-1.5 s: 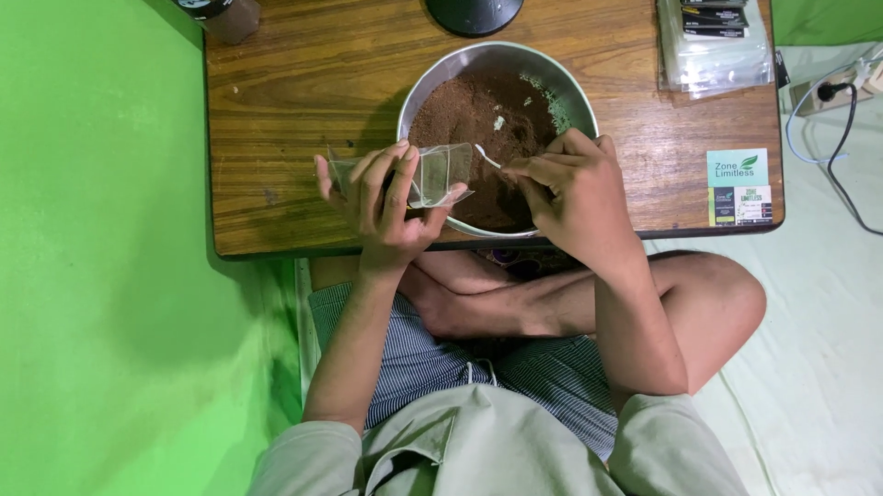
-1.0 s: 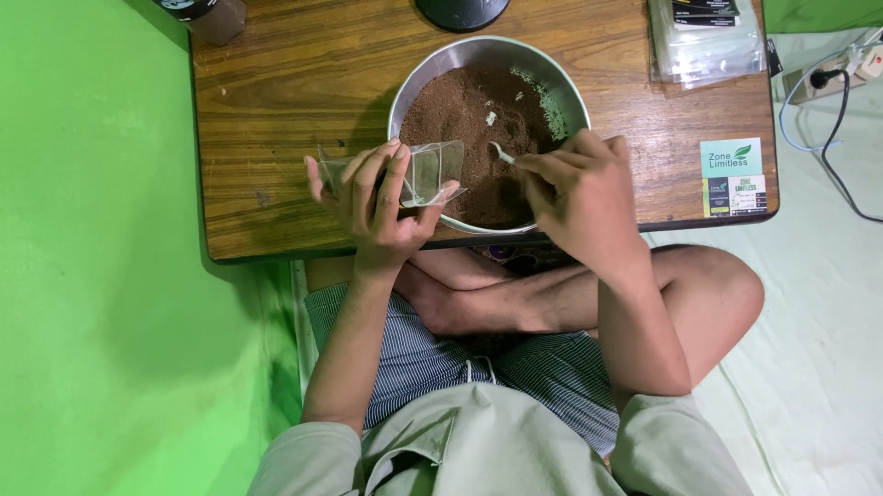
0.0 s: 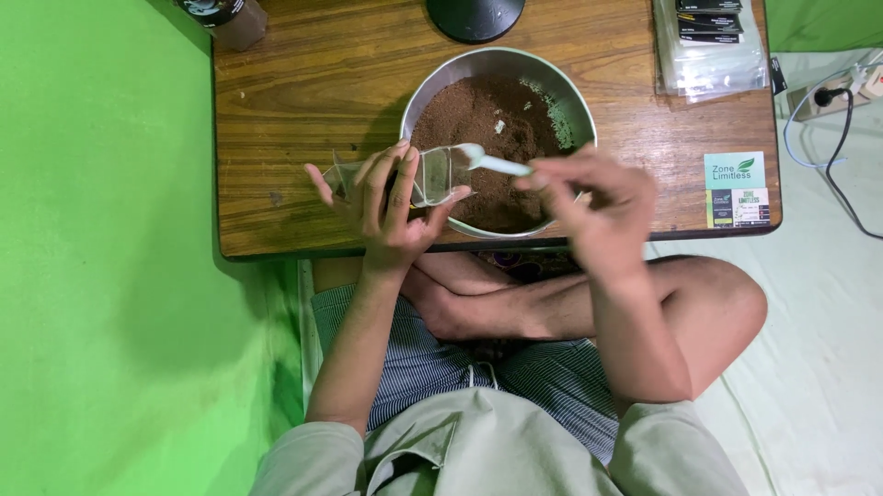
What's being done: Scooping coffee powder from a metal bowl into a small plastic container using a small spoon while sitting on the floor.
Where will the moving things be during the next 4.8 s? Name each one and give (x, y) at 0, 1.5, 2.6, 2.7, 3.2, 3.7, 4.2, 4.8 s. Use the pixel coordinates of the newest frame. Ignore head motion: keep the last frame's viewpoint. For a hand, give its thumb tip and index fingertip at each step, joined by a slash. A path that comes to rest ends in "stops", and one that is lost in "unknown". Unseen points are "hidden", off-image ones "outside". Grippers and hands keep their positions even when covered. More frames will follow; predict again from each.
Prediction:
small white plastic spoon: (498, 164) (451, 183) (530, 157) (506, 166) (548, 159) (536, 172) (527, 160) (552, 165)
clear plastic pouch with black label: (411, 176) (412, 177) (410, 179) (410, 179) (409, 183) (402, 180) (416, 173) (402, 160)
left hand: (471, 189)/(422, 148) (466, 192)/(421, 145) (473, 189)/(422, 146) (475, 188)/(424, 148) (460, 188)/(421, 157) (455, 183)/(415, 155) (474, 188)/(435, 138) (452, 170)/(411, 133)
right hand: (541, 172)/(537, 164) (501, 196)/(483, 200) (569, 160)/(568, 152) (546, 170)/(544, 163) (591, 166)/(571, 164) (568, 172)/(558, 167) (562, 160)/(565, 152) (588, 168)/(575, 165)

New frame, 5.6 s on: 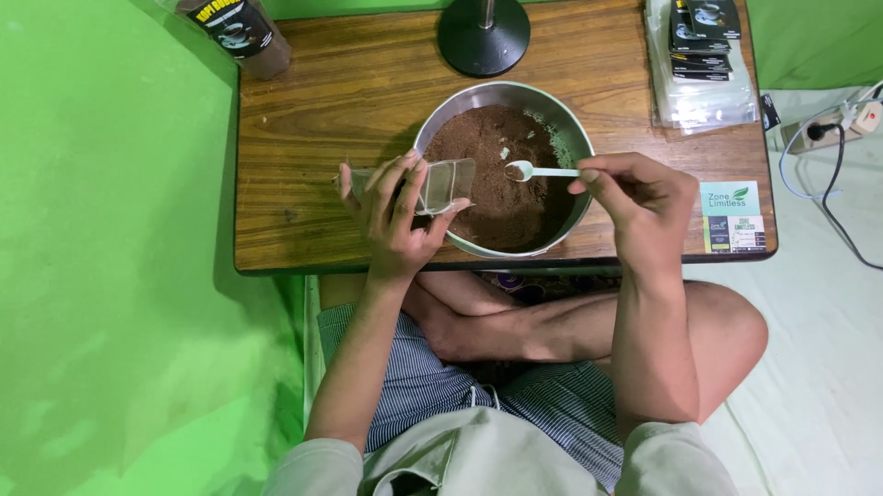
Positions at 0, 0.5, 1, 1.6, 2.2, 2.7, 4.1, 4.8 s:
small white plastic spoon: (546, 172) (468, 201) (557, 169) (546, 184) (551, 187) (530, 203) (519, 183) (502, 195)
clear plastic pouch with black label: (418, 187) (414, 190) (373, 191) (378, 178) (375, 186) (408, 194) (422, 188) (424, 187)
left hand: (465, 198)/(427, 163) (463, 201)/(421, 167) (398, 192)/(359, 161) (422, 189)/(368, 150) (420, 183)/(355, 150) (422, 189)/(412, 148) (479, 223)/(432, 160) (482, 219)/(427, 153)
right hand: (583, 170)/(579, 161) (527, 215)/(496, 216) (610, 174)/(592, 186) (588, 180)/(577, 187) (584, 179)/(578, 179) (556, 196)/(553, 197) (557, 179)/(558, 179) (530, 193)/(514, 197)

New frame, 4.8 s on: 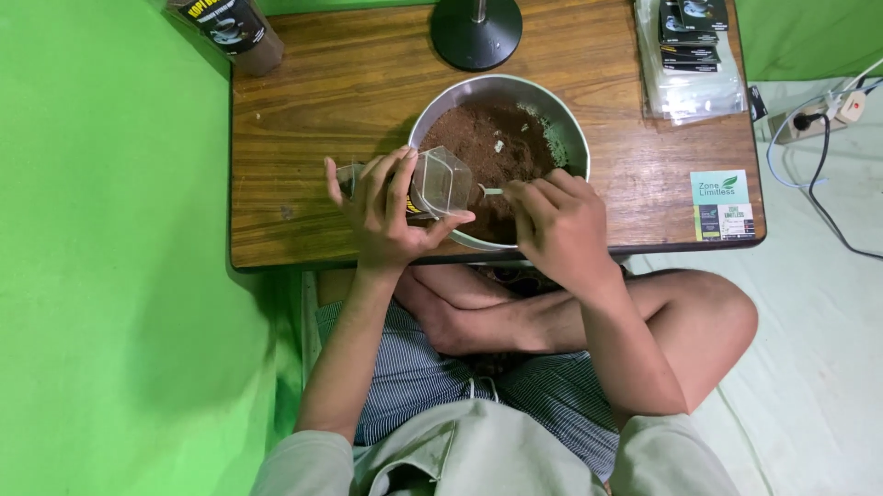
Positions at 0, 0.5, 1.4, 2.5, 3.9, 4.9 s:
small white plastic spoon: (495, 192) (549, 165) (506, 194) (508, 197) (533, 183) (555, 176)
clear plastic pouch with black label: (417, 185) (420, 181) (430, 205) (423, 202) (422, 202) (379, 199)
left hand: (475, 215)/(419, 150) (478, 210)/(425, 147) (487, 216)/(437, 180) (485, 208)/(433, 176) (481, 206)/(432, 176) (424, 198)/(360, 172)
right hand: (523, 188)/(507, 193) (584, 159)/(586, 156) (533, 189)/(526, 191) (574, 212)/(547, 214) (591, 193)/(571, 204) (587, 177)/(580, 174)

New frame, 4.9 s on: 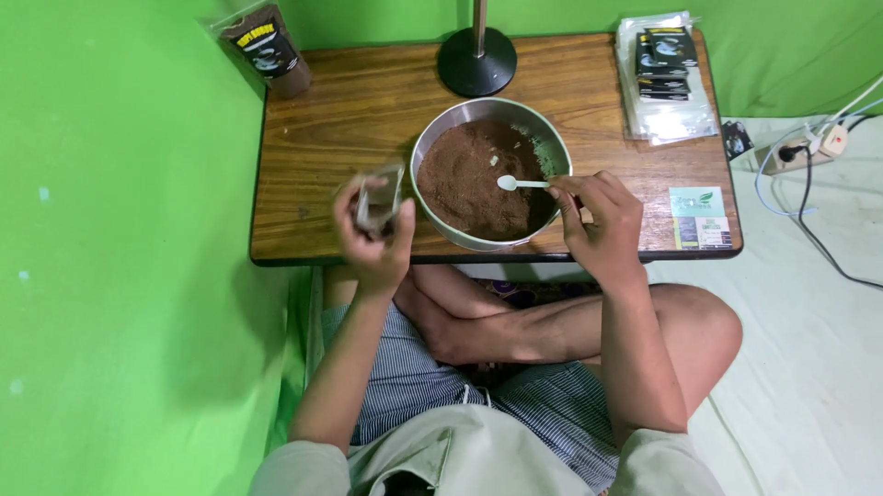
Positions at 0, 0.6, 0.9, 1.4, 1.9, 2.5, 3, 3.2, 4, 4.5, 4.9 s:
small white plastic spoon: (528, 183) (496, 208) (504, 202) (496, 208) (476, 190) (484, 211) (525, 183) (477, 198) (515, 206) (522, 208) (498, 219)
clear plastic pouch with black label: (378, 201) (398, 191) (395, 192) (385, 202) (407, 192) (407, 190) (412, 191) (414, 200) (351, 217) (384, 189) (400, 163)
left hand: (417, 202)/(363, 177) (416, 196)/(398, 166) (409, 195)/(398, 164) (442, 236)/(385, 171) (471, 224)/(424, 154) (467, 225)/(411, 159) (473, 222)/(421, 160) (480, 227)/(432, 165) (377, 231)/(335, 185) (414, 201)/(367, 158) (435, 183)/(403, 132)
right hand: (556, 185)/(549, 182) (514, 211)/(512, 208) (526, 201)/(527, 196) (519, 207)/(522, 205) (498, 194)/(505, 192) (512, 211)/(507, 221) (549, 184)/(556, 182) (501, 201)/(504, 199) (550, 202)/(543, 199) (550, 204)/(547, 199) (522, 211)/(516, 213)

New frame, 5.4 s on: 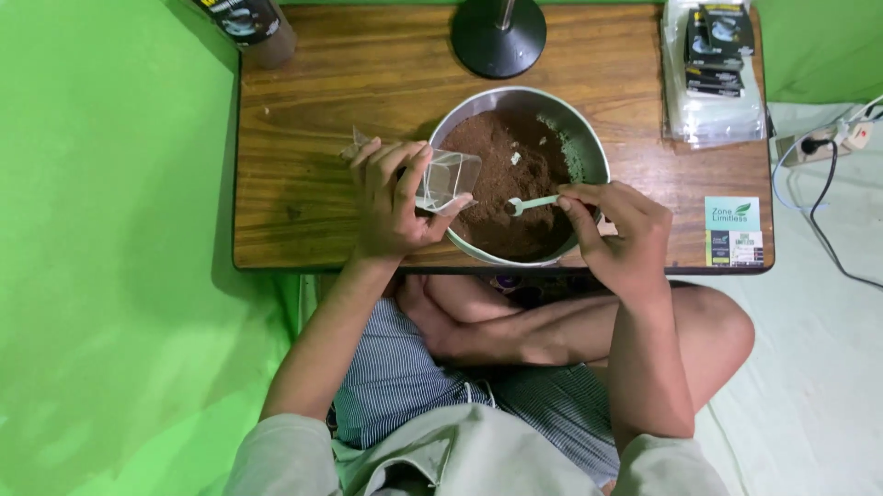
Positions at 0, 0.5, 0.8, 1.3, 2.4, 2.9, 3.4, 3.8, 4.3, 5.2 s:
small white plastic spoon: (537, 203) (563, 188) (507, 194) (570, 211) (548, 201) (545, 206) (532, 187) (558, 188) (556, 192) (536, 205)
left hand: (471, 199)/(433, 149) (475, 202)/(433, 146) (476, 209)/(436, 149) (482, 211)/(442, 153) (481, 218)/(445, 155) (478, 215)/(440, 158) stops
right hand: (562, 199)/(556, 192) (597, 183)/(606, 176) (547, 200)/(537, 207) (616, 216)/(604, 220) (582, 205)/(576, 205) (572, 211)/(567, 207) (561, 194)/(569, 190) (608, 206)/(595, 212) (589, 198)/(587, 193) (565, 213)/(551, 203)

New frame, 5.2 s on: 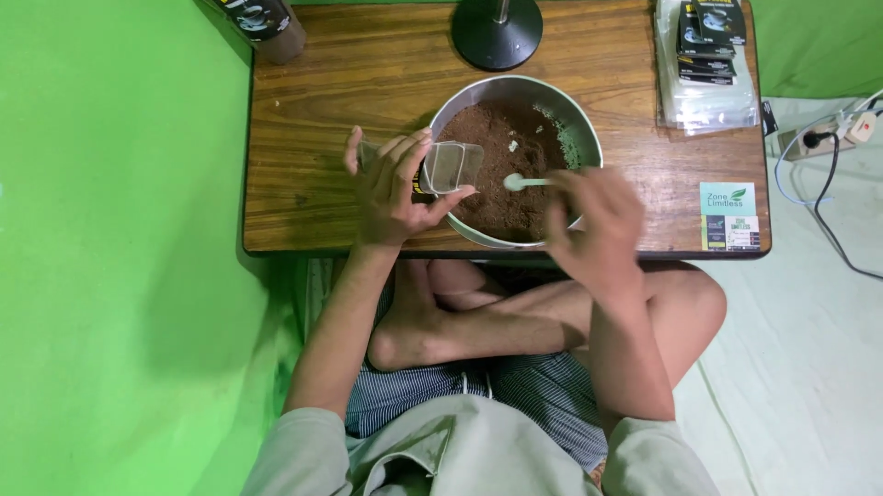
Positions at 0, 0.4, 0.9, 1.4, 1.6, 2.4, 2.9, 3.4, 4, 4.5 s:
small white plastic spoon: (531, 182) (559, 167) (511, 185) (548, 166) (506, 166) (531, 168) (503, 166) (543, 179) (563, 155) (501, 173)
right hand: (560, 190)/(546, 179) (590, 166)/(588, 160) (538, 186)/(527, 184) (576, 170)/(581, 159) (549, 175)/(535, 170) (562, 170)/(552, 168) (543, 176)/(528, 172) (589, 178)/(560, 183) (595, 153)/(592, 149) (568, 184)/(530, 185)

